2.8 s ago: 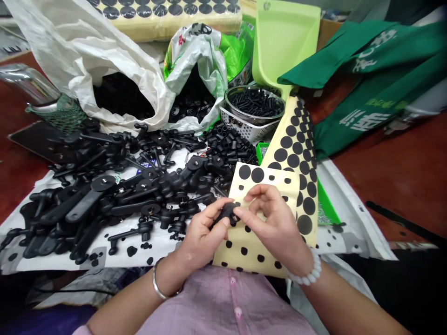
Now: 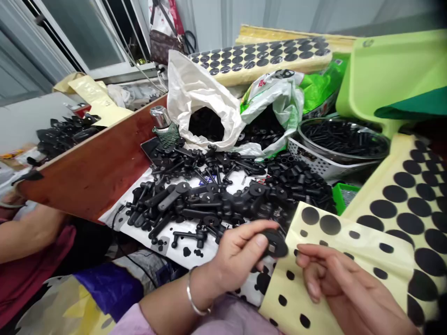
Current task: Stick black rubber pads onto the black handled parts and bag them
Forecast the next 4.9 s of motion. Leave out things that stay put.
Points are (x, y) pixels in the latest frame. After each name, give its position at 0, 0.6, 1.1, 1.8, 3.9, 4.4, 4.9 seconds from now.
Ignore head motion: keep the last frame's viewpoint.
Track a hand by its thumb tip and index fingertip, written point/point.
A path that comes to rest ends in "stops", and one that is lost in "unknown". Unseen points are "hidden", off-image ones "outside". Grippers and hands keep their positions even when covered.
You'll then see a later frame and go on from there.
black handled part: hidden hidden hidden hidden hidden (269, 229) (304, 252)
round black rubber pad: (310, 216) (310, 216) (310, 216) (364, 248) hidden (354, 237) (337, 259)
short yellow pad backing sheet: (328, 274) (327, 285) (326, 293) (345, 319) hidden outside outside
left hand: (260, 236)/(270, 224) (218, 192)/(213, 182) (315, 229)/(306, 202) (359, 255)/(365, 249) (207, 173)/(204, 172) (276, 239)/(272, 214) (325, 275)/(313, 235)
right hand: (328, 257)/(304, 251) (404, 260)/(390, 252) (357, 235)/(347, 223) (393, 255)/(373, 241) unknown

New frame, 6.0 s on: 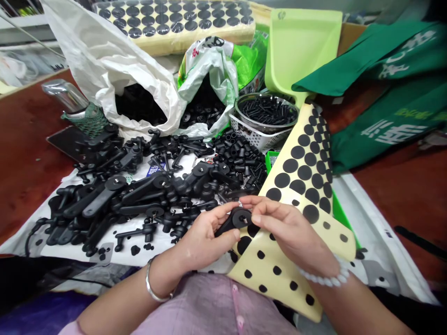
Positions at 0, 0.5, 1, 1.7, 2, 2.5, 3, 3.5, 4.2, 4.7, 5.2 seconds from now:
black handled part: (233, 221) (235, 217) (227, 231) (226, 220) (229, 217) hidden hidden hidden hidden hidden hidden
round black rubber pad: (242, 218) (239, 214) (237, 216) (231, 212) (233, 215) hidden hidden hidden hidden hidden hidden
round black rubber pad: hidden hidden hidden hidden hidden (302, 211) (296, 210) (295, 212) (312, 222) (279, 220) (285, 223)
short yellow pad backing sheet: (290, 259) (290, 259) (290, 259) (290, 259) (290, 259) (293, 251) (300, 254) (298, 253) (294, 254) (287, 252) (287, 252)
left hand: (242, 232)/(244, 205) (242, 222)/(245, 205) (231, 213)/(238, 208) (232, 210)/(231, 203) (229, 209)/(232, 205) (266, 247)/(270, 223) (286, 256)/(291, 231) (288, 256)/(292, 231) (283, 250)/(288, 225) (284, 223)/(288, 208) (286, 219)/(287, 201)
right hand: (250, 215)/(257, 225) (249, 212)/(252, 222) (247, 213)/(248, 221) (245, 210)/(253, 206) (242, 203)/(241, 207) (314, 196)/(307, 197) (306, 210)/(297, 203) (306, 205)/(301, 211) (329, 223)/(323, 229) (298, 221)/(299, 231) (297, 234)/(294, 241)

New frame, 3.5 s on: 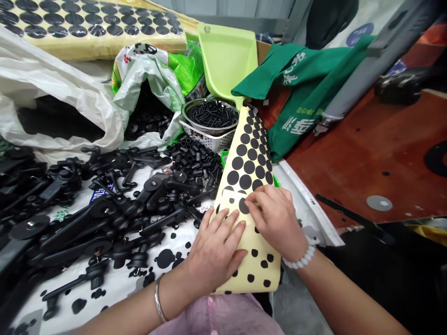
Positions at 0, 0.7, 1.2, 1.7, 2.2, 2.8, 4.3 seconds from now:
round black rubber pad: (244, 206) (254, 213) (230, 219) (234, 220) (240, 225) (233, 235) (247, 209)
short yellow pad backing sheet: (250, 244) (247, 246) (235, 246) stops
left hand: (244, 249)/(245, 224) (238, 246)/(239, 220) (234, 220)/(235, 205) (233, 216)/(234, 199) (247, 214)/(243, 210) (240, 194)/(236, 192) (153, 151)/(151, 149)
right hand: (251, 198)/(249, 204) (264, 212)/(263, 217) (242, 216)/(244, 225) (243, 228)/(242, 236) (248, 235)/(245, 242) (250, 246)/(244, 253) (257, 215)/(253, 216)

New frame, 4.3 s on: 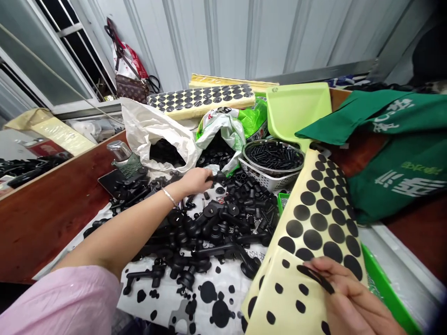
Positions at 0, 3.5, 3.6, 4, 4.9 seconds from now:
black handled part: hidden (240, 262) (240, 260) (251, 265) (245, 268)
round black rubber pad: (316, 277) hidden (285, 271) (263, 274) (255, 266)
left hand: (217, 183)/(215, 180) (245, 274)/(250, 246) (256, 276)/(252, 243) (261, 280)/(260, 251) (254, 284)/(256, 245)

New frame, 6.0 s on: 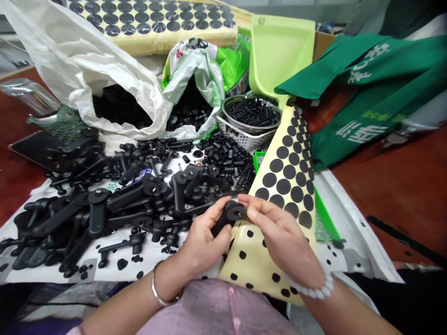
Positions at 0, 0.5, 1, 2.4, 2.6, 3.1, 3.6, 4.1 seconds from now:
black handled part: (228, 216) (226, 214) (229, 216) (229, 213) (230, 212) (229, 213) (228, 229) (232, 233)
round black rubber pad: (237, 213) (240, 214) (240, 213) (235, 211) (235, 210) (232, 211) (231, 226) (233, 232)
left hand: (230, 225)/(230, 197) (230, 224)/(232, 197) (232, 226)/(237, 198) (232, 217)/(233, 200) (231, 212)/(232, 200) (231, 212)/(230, 201) (230, 215)/(235, 217) (252, 238)/(245, 227)
right hand: (247, 209)/(248, 219) (251, 206)/(248, 214) (251, 205)/(245, 208) (246, 206)/(246, 215) (246, 205)/(245, 214) (237, 206)/(247, 199) (270, 239)/(273, 221) (281, 302)/(293, 290)

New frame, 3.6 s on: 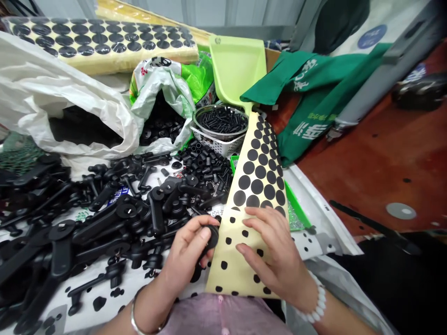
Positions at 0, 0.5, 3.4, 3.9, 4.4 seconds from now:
short yellow pad backing sheet: (244, 253) (249, 260) outside outside outside
left hand: (207, 225)/(215, 225) (232, 243)/(226, 234) outside outside unknown
right hand: (246, 241)/(246, 224) (270, 301)/(279, 285) unknown

